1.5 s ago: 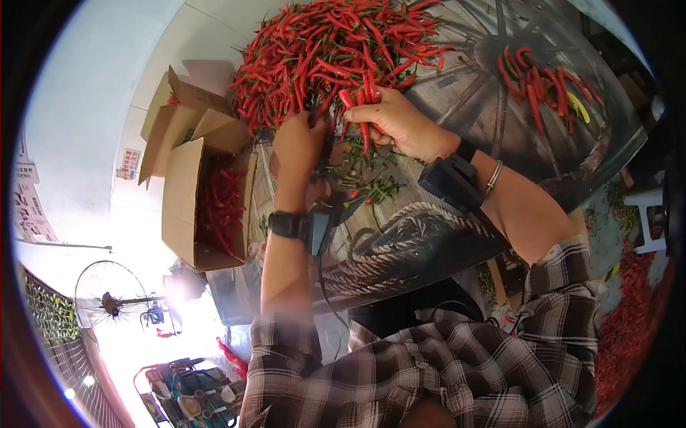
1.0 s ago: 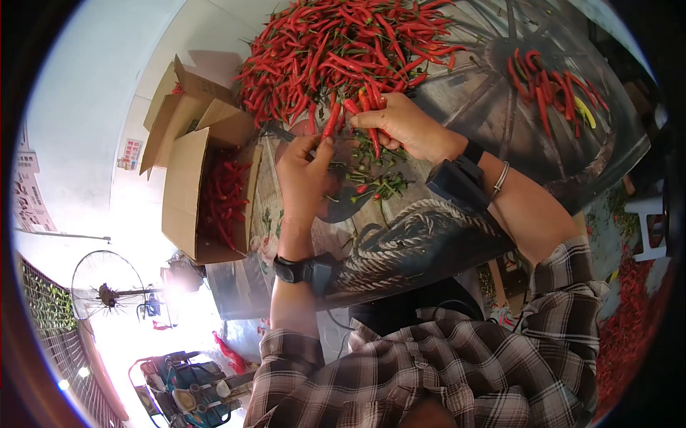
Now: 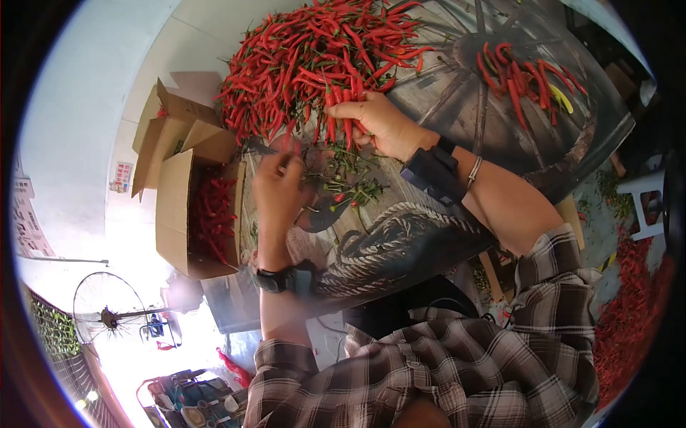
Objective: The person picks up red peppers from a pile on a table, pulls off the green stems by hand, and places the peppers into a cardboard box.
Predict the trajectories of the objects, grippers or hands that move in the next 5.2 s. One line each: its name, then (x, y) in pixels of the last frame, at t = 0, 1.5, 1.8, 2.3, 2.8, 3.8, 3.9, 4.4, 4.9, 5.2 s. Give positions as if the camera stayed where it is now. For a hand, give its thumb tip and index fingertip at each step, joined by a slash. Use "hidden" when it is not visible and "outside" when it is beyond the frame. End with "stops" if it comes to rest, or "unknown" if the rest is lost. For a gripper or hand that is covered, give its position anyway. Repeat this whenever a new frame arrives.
bunch of red peppers: (343, 109) (333, 130) (353, 110) (350, 114) (342, 114) (319, 130) (317, 132) (318, 134) (315, 137) (314, 143)
red pepper: hidden hidden hidden (306, 107) (326, 131) hidden hidden hidden hidden hidden
left hand: (298, 160)/(295, 157) (297, 141)/(292, 143) (299, 142)/(292, 127) (315, 129)/(308, 125) (330, 144)/(324, 138) (332, 136)/(328, 120) (327, 133)/(323, 117) (333, 140)/(333, 128) (322, 136)/(328, 124) (323, 136)/(327, 131)
right hand: (330, 111)/(328, 111) (318, 142)/(323, 146) (349, 82)/(341, 90) (339, 90)/(336, 95) (323, 119)/(322, 116) (326, 153)/(315, 109) (324, 160)/(312, 109) (323, 160)/(312, 105) (324, 167)/(308, 107) (327, 166)/(304, 106)

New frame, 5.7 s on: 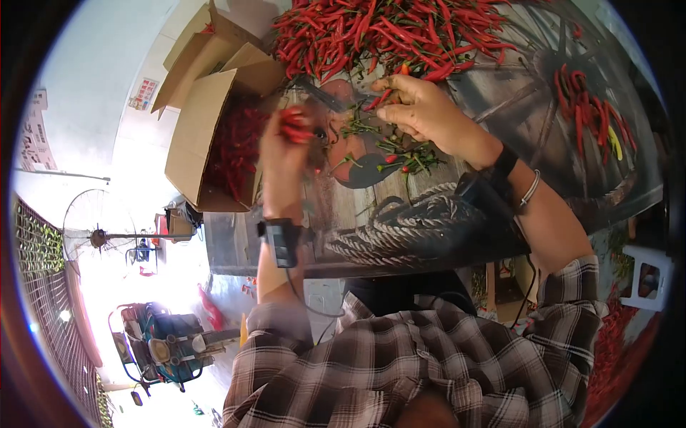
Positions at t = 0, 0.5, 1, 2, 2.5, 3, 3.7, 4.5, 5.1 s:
small bunch of red and orange peppers: (388, 92) (399, 85) (419, 81) (390, 111) (432, 80) (436, 87) (417, 79) (455, 68) (418, 82)
pair of red peppers: hidden hidden hidden hidden hidden hidden hidden (412, 78) (381, 88)
left hand: (274, 111)/(282, 107) (238, 115)/(244, 104) (387, 95)/(379, 84) (371, 92)/(370, 85) (379, 110)/(374, 101) (369, 106)/(361, 101) (406, 112)/(394, 101) (405, 92)/(396, 80) (389, 99)/(388, 95)
right hand: (381, 112)/(373, 92) (406, 74)/(399, 73) (427, 54)/(420, 57) (391, 120)/(389, 114) (427, 53)/(414, 53) (419, 59)/(422, 70) (410, 57)/(408, 80) (450, 35)/(441, 50) (406, 77)/(407, 79)

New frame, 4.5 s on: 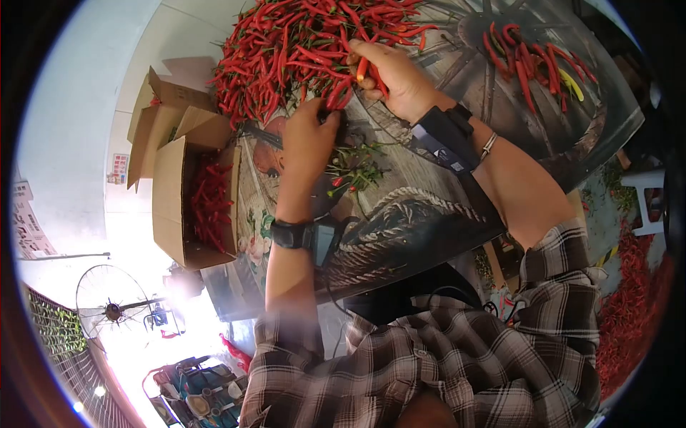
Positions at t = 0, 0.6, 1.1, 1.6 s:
small bunch of red and orange peppers: (370, 74) (337, 102) (337, 106) (335, 113)
pair of red peppers: (338, 96) (308, 117) (312, 116) (319, 117)
left hand: (334, 112)/(324, 103) (317, 126)/(317, 122) (318, 128)/(316, 125) (316, 126)/(323, 114)
right hand: (354, 43)/(351, 61) (324, 101)/(328, 102) (319, 108)/(319, 104) (321, 89)/(325, 107)

